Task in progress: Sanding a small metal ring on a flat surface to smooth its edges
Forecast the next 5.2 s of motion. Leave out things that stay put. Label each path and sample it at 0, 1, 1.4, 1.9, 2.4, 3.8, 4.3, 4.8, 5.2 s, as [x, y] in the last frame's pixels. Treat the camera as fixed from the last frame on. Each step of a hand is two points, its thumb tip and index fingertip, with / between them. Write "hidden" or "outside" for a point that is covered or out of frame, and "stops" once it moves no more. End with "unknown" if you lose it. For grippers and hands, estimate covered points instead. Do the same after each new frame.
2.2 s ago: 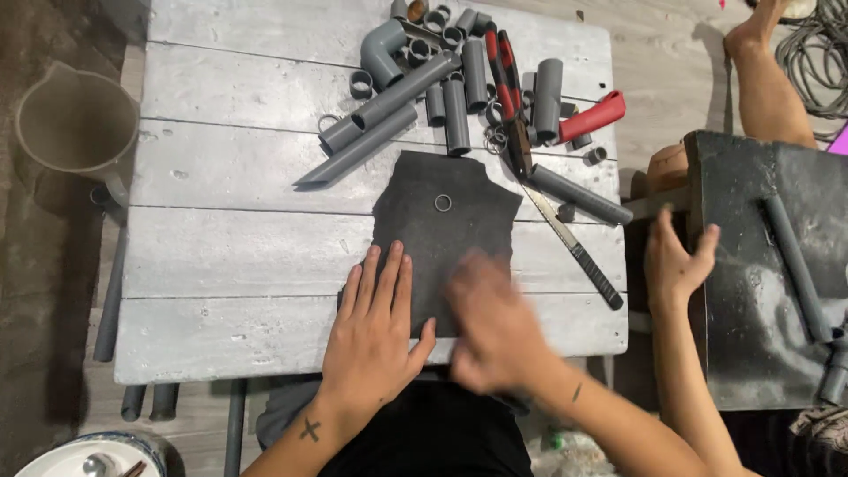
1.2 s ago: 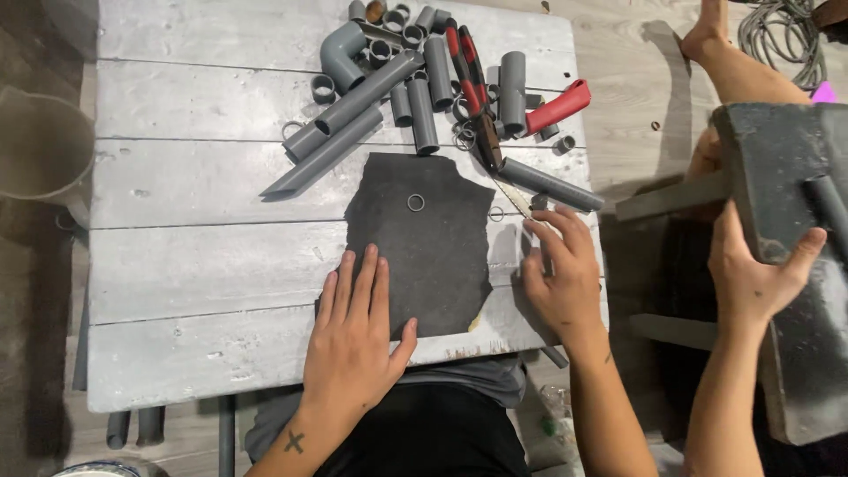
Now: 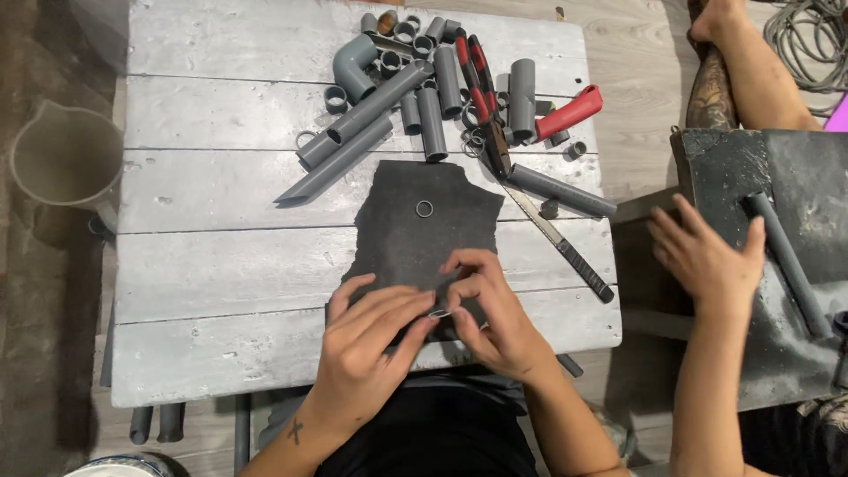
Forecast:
small thin gray ring: [439, 313] [431, 310] [432, 311] hidden hidden [424, 299] [425, 285] [426, 273] [452, 226]
left hand: [432, 315]/[431, 303] [367, 317]/[378, 294] [420, 322]/[404, 271] [423, 362]/[403, 309] [422, 321]/[402, 261] [409, 327]/[400, 267] stops
right hand: [458, 307]/[451, 305] [478, 290]/[478, 278] [440, 344]/[435, 318] [435, 370]/[429, 336] [439, 349]/[429, 295] [449, 340]/[434, 308] [449, 336]/[431, 296] [455, 329]/[433, 270] [459, 311]/[440, 252]

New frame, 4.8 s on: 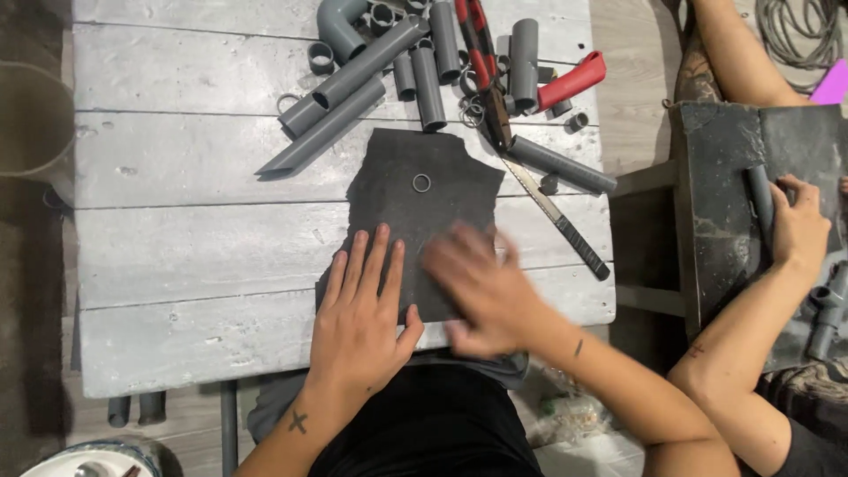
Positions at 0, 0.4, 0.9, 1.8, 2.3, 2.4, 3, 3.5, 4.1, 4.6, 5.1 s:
small thin gray ring: [429, 248] [457, 197] [446, 219] [424, 265] [458, 231] [444, 241] [437, 233] [432, 226] [437, 250] [454, 314] [451, 319]
left hand: [411, 305]/[401, 243] [413, 306]/[403, 242] [412, 308]/[403, 244] [413, 307]/[403, 242] [414, 307]/[402, 243] [412, 307]/[402, 243] [412, 310]/[403, 242] [415, 304]/[404, 242] [413, 301]/[410, 256] [435, 319]/[444, 321] [441, 324]/[436, 312]
right hand: [459, 307]/[435, 245] [462, 288]/[443, 226] [454, 295]/[438, 236] [436, 330]/[428, 276] [446, 309]/[439, 250] [442, 307]/[442, 245] [425, 330]/[409, 276] [471, 266]/[460, 248] [439, 242]/[443, 243] [463, 316]/[458, 308] [460, 330]/[458, 314]

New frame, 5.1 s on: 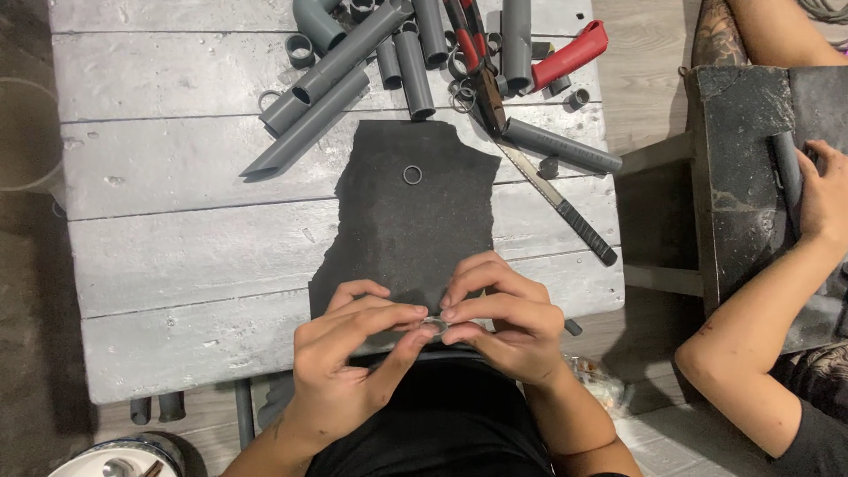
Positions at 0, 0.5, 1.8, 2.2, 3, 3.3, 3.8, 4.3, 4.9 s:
small thin gray ring: [435, 323] [437, 338] [439, 340] [435, 331] [429, 248] [434, 250] hidden hidden hidden
left hand: [425, 329]/[420, 316] [423, 340]/[432, 325] [416, 355]/[421, 348] [418, 339]/[422, 339] [394, 270]/[389, 242] [399, 273]/[393, 231] [406, 337]/[398, 295] [404, 363]/[400, 326] [407, 357]/[398, 320]
right hand: [445, 335]/[443, 318] [452, 344]/[445, 332] [446, 333]/[439, 332] [450, 342]/[439, 337] [431, 253]/[428, 250] [437, 258]/[430, 252] [425, 347]/[422, 336] [412, 393]/[416, 382] [443, 387]/[447, 376]

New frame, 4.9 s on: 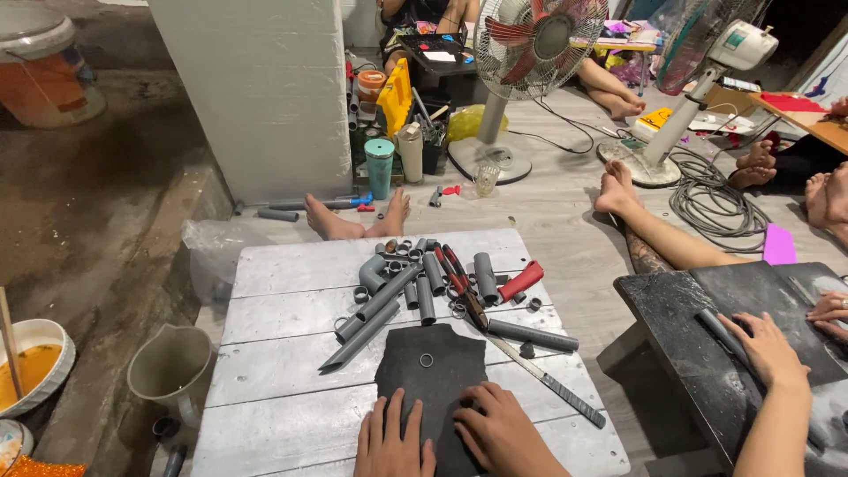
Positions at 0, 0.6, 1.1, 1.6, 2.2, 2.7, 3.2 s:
small thin gray ring: hidden hidden hidden hidden hidden [438, 362] [437, 307]
left hand: [430, 446]/[420, 405] [432, 445]/[427, 396] [433, 443]/[428, 396] [432, 443]/[427, 396] [432, 442]/[427, 396] [426, 380]/[420, 341] [421, 326]/[418, 293]
right hand: [454, 427]/[457, 420] [444, 455]/[442, 423] [456, 433]/[452, 406] [456, 437]/[453, 412] [451, 443]/[454, 411] [440, 388]/[438, 361] [436, 332]/[436, 308]

